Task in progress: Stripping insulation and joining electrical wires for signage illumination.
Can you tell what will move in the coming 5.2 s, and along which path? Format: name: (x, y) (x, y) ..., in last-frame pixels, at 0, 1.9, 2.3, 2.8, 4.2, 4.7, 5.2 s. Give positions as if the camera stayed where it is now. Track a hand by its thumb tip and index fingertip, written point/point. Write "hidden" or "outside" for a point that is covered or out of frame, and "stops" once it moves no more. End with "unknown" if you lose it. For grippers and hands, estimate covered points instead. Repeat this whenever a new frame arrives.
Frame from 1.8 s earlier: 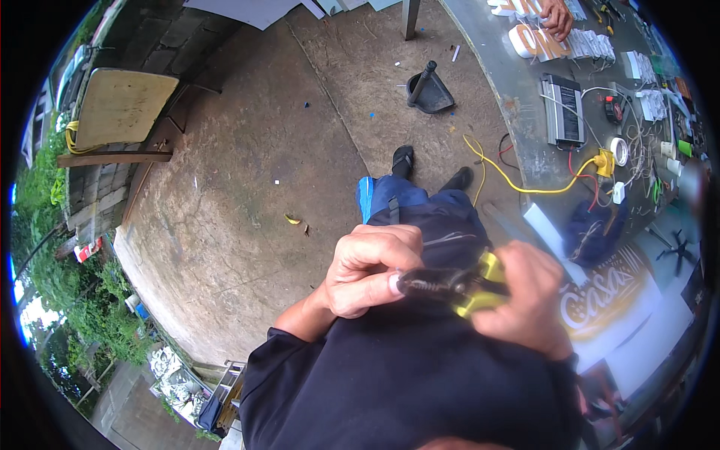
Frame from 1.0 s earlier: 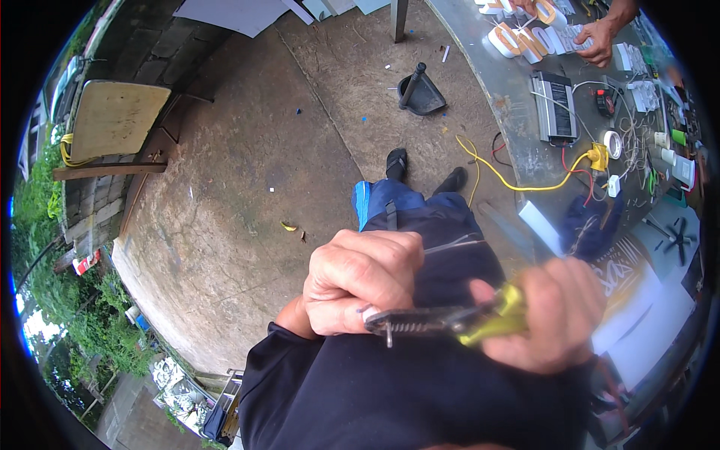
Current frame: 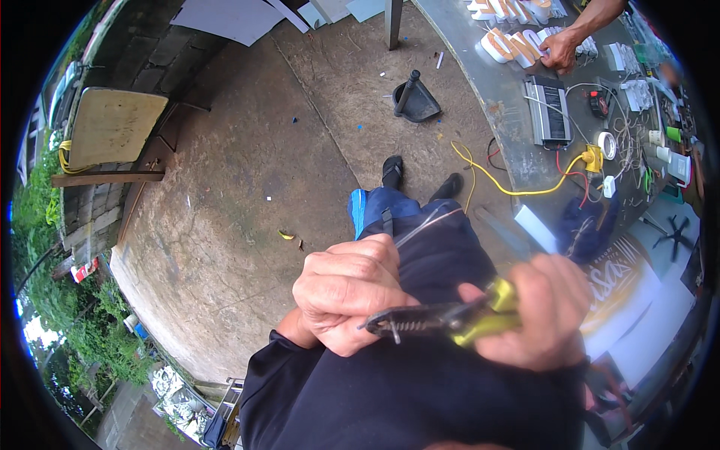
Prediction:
yellow-handled wire stripper: (461, 318) (420, 246) (423, 242) (488, 235) (570, 220) (572, 210) (575, 212)
short two-strand wire: (385, 261) (337, 224) (361, 214) (392, 175) (491, 237) (477, 237) (468, 194)
left hand: (390, 326)/(411, 303) (359, 238)/(351, 215) (402, 218)/(395, 215) (405, 165)/(428, 168) (487, 214)/(492, 251) (484, 198)/(494, 229) (486, 185)/(490, 178)
right hand: (473, 294)/(515, 276) (414, 274)/(435, 251) (425, 264)/(444, 238) (462, 249)/(481, 229) (512, 224)/(538, 210) (517, 218)/(540, 202) (527, 223)/(545, 194)

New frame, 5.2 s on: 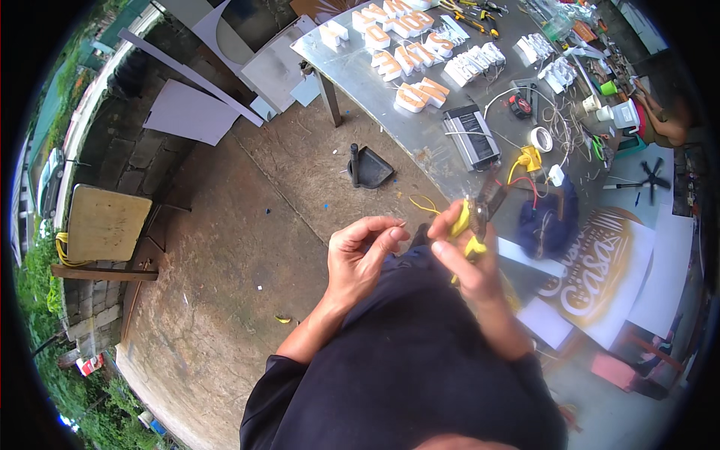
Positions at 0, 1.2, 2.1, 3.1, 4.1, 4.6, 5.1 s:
yellow-handled wire stripper: (477, 219) (440, 267) (437, 288) (434, 285) (431, 277) stops
short two-strand wire: (385, 242) (392, 269) (389, 296) (392, 296) (393, 286) stops
left hand: (396, 230)/(400, 223) (394, 247)/(406, 253) (387, 281)/(397, 288) (398, 284)/(403, 281) (399, 268)/(398, 267) (398, 267)/(399, 267) (391, 263)/(397, 261)
right hand: (435, 246)/(445, 218) (431, 277)/(448, 246) (441, 298)/(449, 263) (418, 298)/(428, 278) (415, 296)/(423, 277) (417, 294)/(425, 274) (420, 289)/(428, 275)

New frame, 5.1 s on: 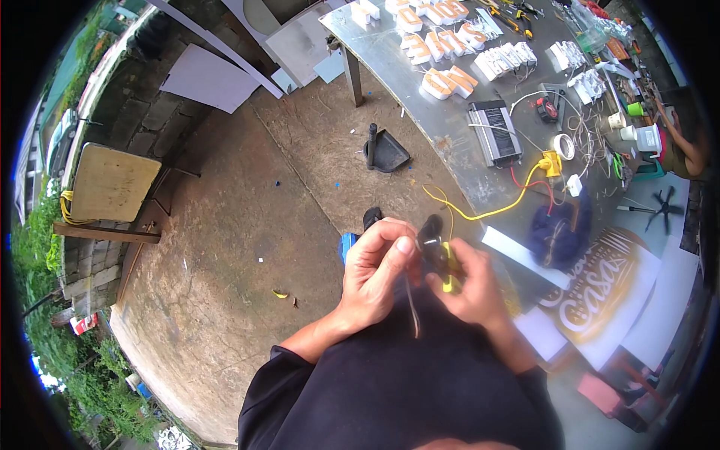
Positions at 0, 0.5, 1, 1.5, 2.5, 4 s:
yellow-handled wire stripper: (442, 263) (438, 279) (422, 309) (395, 316) (409, 264) (530, 223)
short two-strand wire: (406, 270) (398, 279) (370, 319) (345, 319) (343, 241) (574, 224)
left hand: (405, 242)/(413, 242) (404, 264)/(411, 272) (390, 312)/(362, 320) (361, 325)/(331, 330) (378, 253)/(338, 255) (585, 223)/(577, 224)
right hand: (430, 276)/(441, 261) (434, 281)/(443, 268) (421, 305)/(430, 295) (401, 315)/(406, 301) (412, 280)/(426, 263) (515, 219)/(533, 204)

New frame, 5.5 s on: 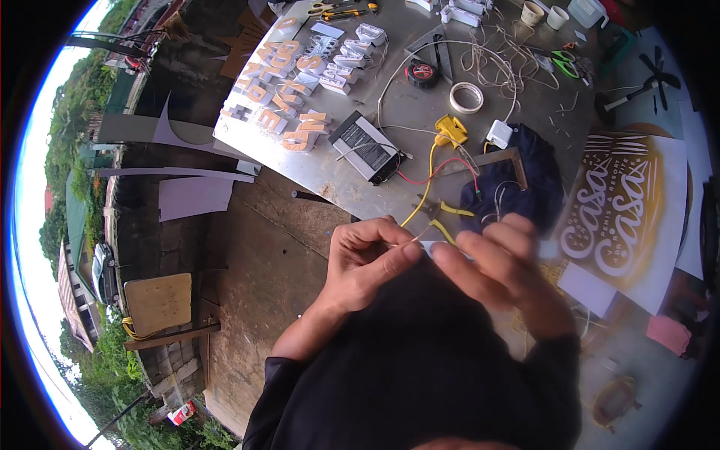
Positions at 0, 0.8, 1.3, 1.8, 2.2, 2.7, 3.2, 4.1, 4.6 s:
short two-strand wire: (389, 249) (385, 247) (378, 254) (381, 246) (377, 248) (382, 248) (379, 248) (371, 242) (379, 260)
left hand: (413, 249)/(413, 249) (412, 251)/(410, 248) (404, 241)/(407, 235) (412, 254)/(407, 248) (405, 248)/(399, 239) (413, 245)/(410, 236) (409, 248)/(404, 252) (404, 248)/(406, 236) (403, 272)/(401, 260)
right hand: (444, 249)/(439, 255) (444, 259)/(440, 259) (430, 250)/(431, 240) (438, 246)/(434, 246) (431, 248)/(426, 237) (429, 242)/(428, 235) (437, 248)/(441, 221) (428, 242)/(433, 237) (433, 261)/(419, 256)

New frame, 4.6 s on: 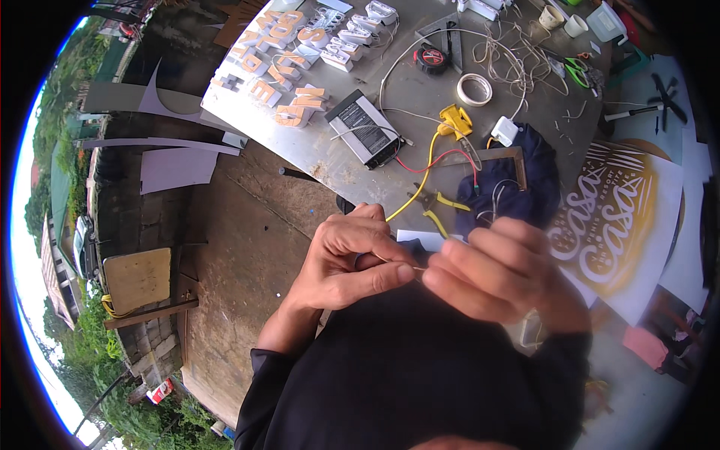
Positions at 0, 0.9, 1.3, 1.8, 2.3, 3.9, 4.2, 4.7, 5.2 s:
short two-strand wire: (386, 262) (387, 264) (384, 263) (384, 260) (369, 245) (388, 279) (394, 297) (399, 255) (412, 256)
left hand: (411, 276)/(408, 262) (410, 278)/(406, 265) (409, 273)/(412, 260) (404, 269)/(402, 260) (397, 247)/(403, 239) (418, 294)/(419, 268) (423, 318)/(424, 289) (431, 270)/(453, 297) (406, 244)/(393, 205)
right hand: (441, 265)/(434, 264) (445, 271)/(438, 276) (439, 259)/(433, 262) (443, 257)/(438, 235) (425, 247)/(427, 238) (434, 266)/(431, 245) (424, 281)/(416, 265) (418, 281)/(408, 285) (402, 259)/(407, 248)

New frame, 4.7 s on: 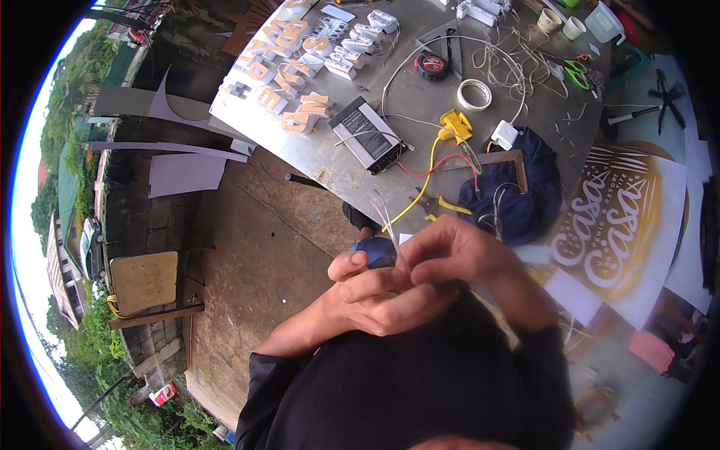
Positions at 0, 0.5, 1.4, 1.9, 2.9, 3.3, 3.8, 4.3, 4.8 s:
short two-strand wire: (396, 250) (408, 251) (383, 221) (390, 238) (389, 246) (384, 244) (385, 244) (380, 242) (389, 244)
left hand: (428, 267)/(449, 293) (402, 239)/(390, 202) (394, 214)/(397, 205) (412, 236)/(412, 238) (417, 247)/(413, 248) (401, 232)/(410, 226) (410, 246)/(407, 247) (400, 229)/(405, 226) (414, 250)/(410, 248)
right hand: (414, 274)/(405, 279) (399, 255)/(405, 244) (439, 223)/(449, 203) (437, 233)/(429, 230) (441, 247)/(429, 244) (430, 225)/(427, 228) (438, 247)/(427, 244) (428, 231)/(420, 234) (442, 245)/(432, 245)

